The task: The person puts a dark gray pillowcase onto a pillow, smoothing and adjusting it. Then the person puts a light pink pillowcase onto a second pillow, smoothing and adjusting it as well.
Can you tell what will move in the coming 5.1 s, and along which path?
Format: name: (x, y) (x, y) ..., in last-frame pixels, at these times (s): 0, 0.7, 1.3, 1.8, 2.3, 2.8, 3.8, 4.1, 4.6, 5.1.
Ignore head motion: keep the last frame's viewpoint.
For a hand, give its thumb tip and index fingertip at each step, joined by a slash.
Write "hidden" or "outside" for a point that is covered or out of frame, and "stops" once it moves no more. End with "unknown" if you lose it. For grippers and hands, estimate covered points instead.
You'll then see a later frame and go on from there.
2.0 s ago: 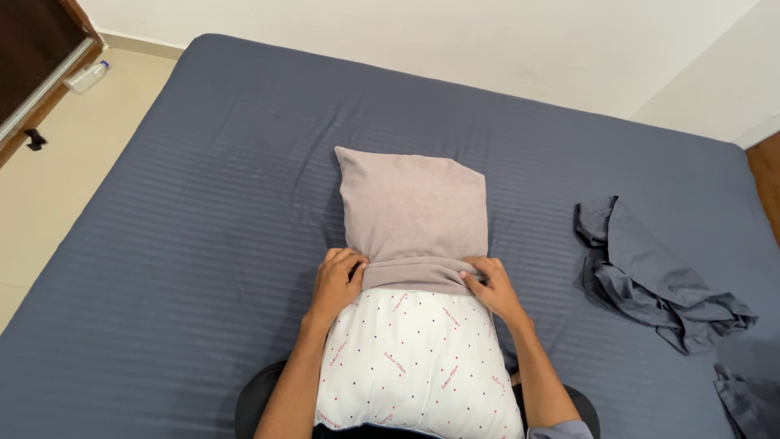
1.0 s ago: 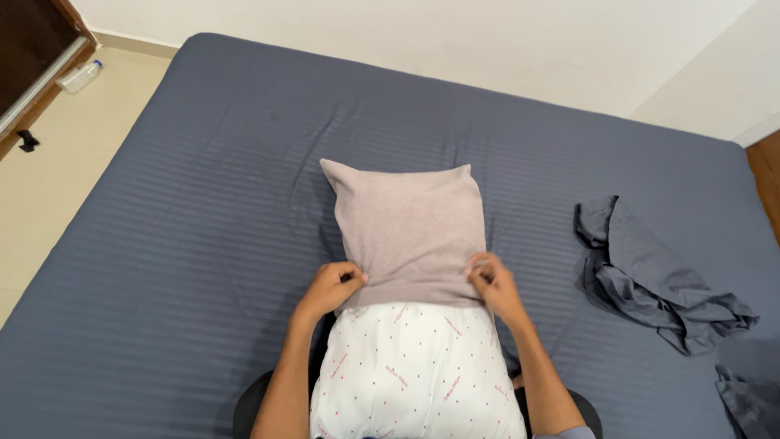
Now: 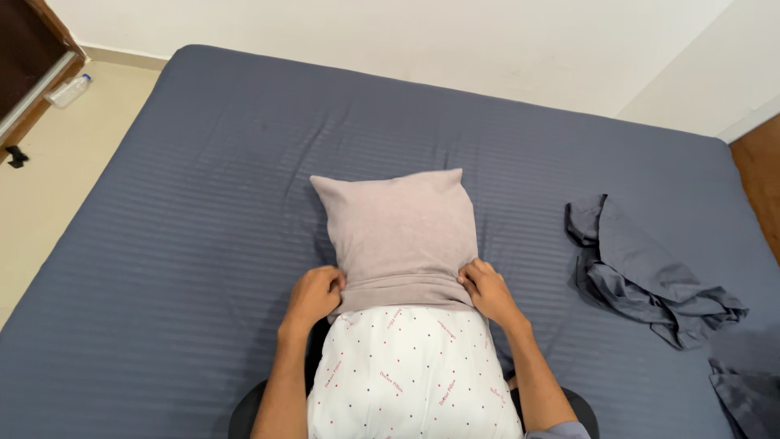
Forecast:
left hand: (338, 289)/(344, 283) (370, 283)/(367, 272) (362, 288)/(354, 295) (339, 283)/(337, 287) (345, 261)/(343, 253) (366, 271)/(364, 264) (372, 283)/(359, 295) (346, 264)/(339, 262) (341, 274)/(336, 256) (348, 273)/(350, 271)
right hand: (460, 278)/(461, 278) (447, 288)/(446, 274) (465, 286)/(461, 288) (486, 302)/(475, 306) (480, 265)/(481, 260) (462, 283)/(463, 272) (458, 284)/(462, 293) (475, 273)/(474, 274) (479, 293)/(478, 297) (473, 275)/(471, 256)

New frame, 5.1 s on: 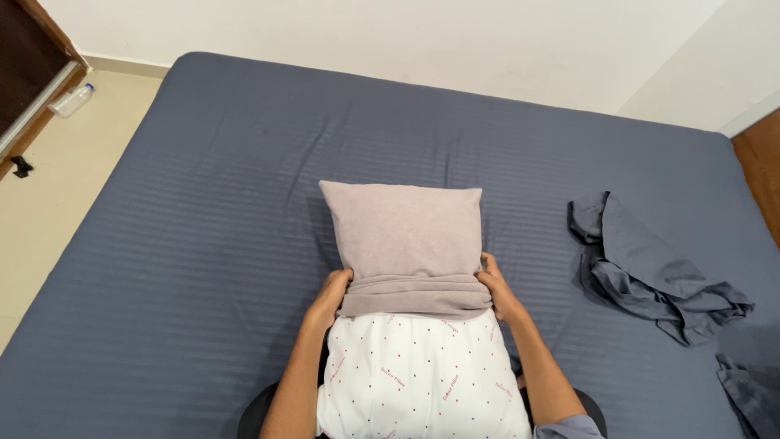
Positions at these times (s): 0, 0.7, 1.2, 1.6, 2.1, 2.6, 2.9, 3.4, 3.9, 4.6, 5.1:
white dotted pillow: (419, 376) (412, 367) (415, 370) (413, 374) (403, 356) (409, 353) (407, 360) (407, 369) (408, 375) stops
left hand: (350, 274)/(352, 271) (352, 262)/(339, 255) (377, 289)/(376, 284) (379, 288)/(376, 286) (352, 270)/(339, 289) (368, 291)/(356, 296) (373, 284)/(370, 278) (374, 281)/(373, 280) (374, 283)/(369, 286) (346, 264)/(340, 268) (343, 281)/(341, 289)
right hand: (476, 273)/(473, 254) (471, 267)/(487, 271) (458, 269)/(457, 267) (456, 277)/(456, 276) (451, 292)/(475, 305) (462, 285)/(466, 289) (442, 297)/(442, 300) (433, 283)/(434, 282) (428, 299)/(426, 295) (454, 289)/(455, 287) (471, 278)/(481, 276)

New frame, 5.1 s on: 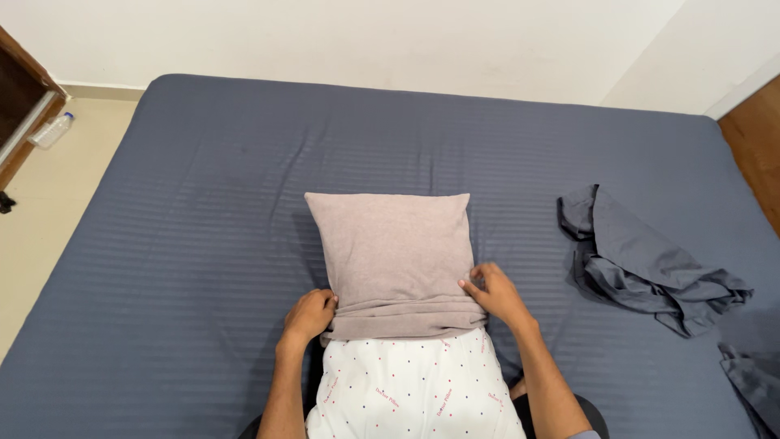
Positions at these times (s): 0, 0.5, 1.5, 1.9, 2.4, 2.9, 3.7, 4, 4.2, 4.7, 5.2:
light pink pillowcase: (397, 265) (396, 268) (374, 257) (375, 258) (392, 187) (398, 224) (397, 240) (402, 238) (398, 241) (404, 251) (406, 256)
white dotted pillow: (412, 388) (407, 392) (421, 385) (411, 381) (400, 327) (421, 344) (421, 360) (427, 357) (425, 361) (430, 376) (427, 380)
left hand: (335, 296)/(334, 305) (327, 306)/(324, 313) (481, 288)/(430, 228) (424, 279)/(423, 243) (327, 247)/(313, 231) (369, 288)/(364, 275) (337, 304)/(326, 289) (355, 323)/(349, 297) (350, 318)/(336, 285) (391, 337)/(396, 327) (367, 295)/(366, 292)
right hand: (463, 282)/(474, 280) (470, 304)/(480, 308) (509, 242)/(450, 244) (481, 253)/(455, 251) (481, 268)/(490, 235) (466, 279)/(469, 263) (484, 289)/(487, 271) (465, 296)/(472, 268) (467, 291)/(476, 262) (473, 318)/(458, 304) (456, 276)/(457, 269)

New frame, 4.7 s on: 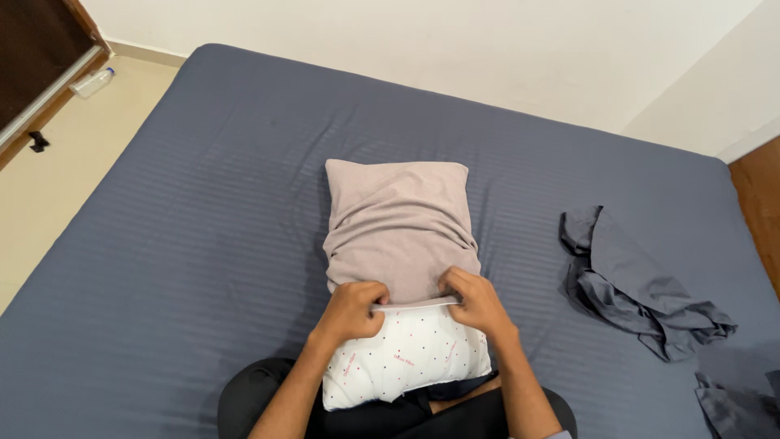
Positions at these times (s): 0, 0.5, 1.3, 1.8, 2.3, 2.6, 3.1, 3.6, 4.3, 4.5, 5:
light pink pillowcase: (401, 232) (402, 238) (401, 241) (397, 246) (399, 246) (399, 247) (402, 253) (395, 259) (400, 259) (397, 241) (390, 209)
white dotted pillow: (406, 351) (402, 355) (400, 366) (403, 371) (402, 372) (404, 374) (412, 376) (421, 382) (422, 379) (404, 364) (392, 320)
left hand: (375, 309)/(381, 301) (360, 267)/(358, 265) (362, 290)/(362, 293) (382, 298)/(382, 294) (381, 293)/(379, 289) (387, 299)/(388, 295) (361, 294)/(362, 293) (362, 274)/(347, 273) (369, 279)/(351, 252) (361, 258)/(346, 226) (363, 274)/(344, 232)
right hand: (455, 305)/(443, 289) (446, 264)/(448, 258) (433, 276)/(436, 264) (424, 280)/(427, 274) (421, 279)/(423, 273) (417, 285)/(421, 268) (439, 273)/(441, 276) (440, 278)/(444, 280) (468, 270)/(475, 268) (467, 268)/(471, 252) (414, 285)/(414, 265)

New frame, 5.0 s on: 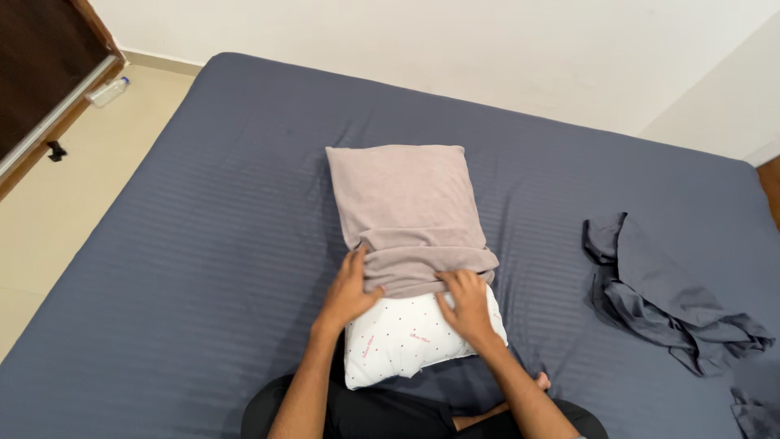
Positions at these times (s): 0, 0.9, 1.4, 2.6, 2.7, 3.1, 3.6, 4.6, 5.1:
light pink pillowcase: (408, 221) (407, 227) (406, 227) (412, 222) (409, 220) (414, 223) (414, 245) (410, 263) (413, 284)
white dotted pillow: (412, 334) (417, 335) (414, 335) (378, 311) (376, 317) (417, 313) (410, 364) (403, 394) (356, 406)
left hand: (382, 286)/(362, 244) (354, 306)/(356, 278) (330, 299)/(327, 285) (430, 281)/(433, 259) (437, 301)/(441, 273) (394, 289)/(394, 268) (408, 357)/(411, 351) (366, 257)/(341, 247) (374, 258)/(355, 230)
right hand: (434, 298)/(435, 278) (471, 295)/(474, 272) (480, 295)/(474, 270) (480, 316)/(485, 283) (473, 306)/(477, 277) (450, 297)/(448, 279) (445, 293)/(449, 281) (458, 290)/(459, 290) (476, 307)/(496, 284)

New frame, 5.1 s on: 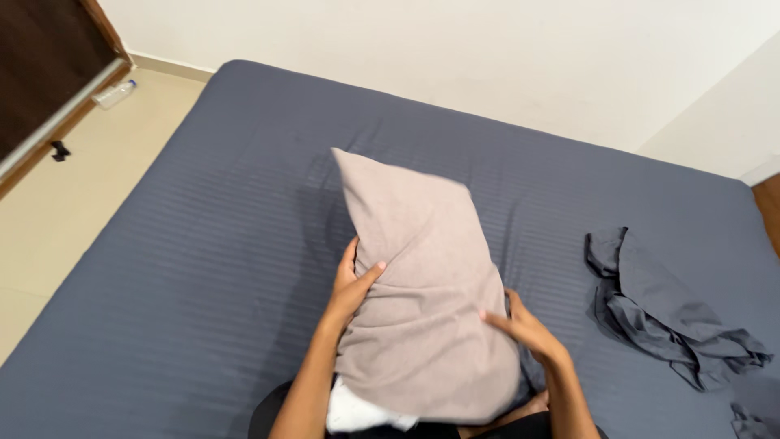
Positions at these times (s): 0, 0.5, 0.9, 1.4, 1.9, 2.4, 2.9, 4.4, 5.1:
light pink pillowcase: (420, 290) (419, 361) (417, 341) (417, 331) (424, 358) (418, 364) (416, 356) (443, 318) (444, 308)
white dotted pillow: (362, 413) hidden hidden hidden hidden hidden hidden (363, 432) hidden
left hand: (383, 263)/(363, 235) (367, 291)/(346, 283) (358, 267)/(353, 265) (379, 269)/(375, 261) (383, 298)/(381, 289) (352, 307)/(347, 303) (347, 319)/(346, 325) (390, 296)/(367, 265) (361, 348)/(362, 320)
right hand: (483, 315)/(503, 292) (470, 258)/(473, 242) (411, 247)/(416, 247) (430, 232)/(432, 232) (431, 323)/(434, 320) (480, 332)/(479, 335) (494, 325)/(490, 335) outside/(376, 383) (360, 369)/(358, 363)

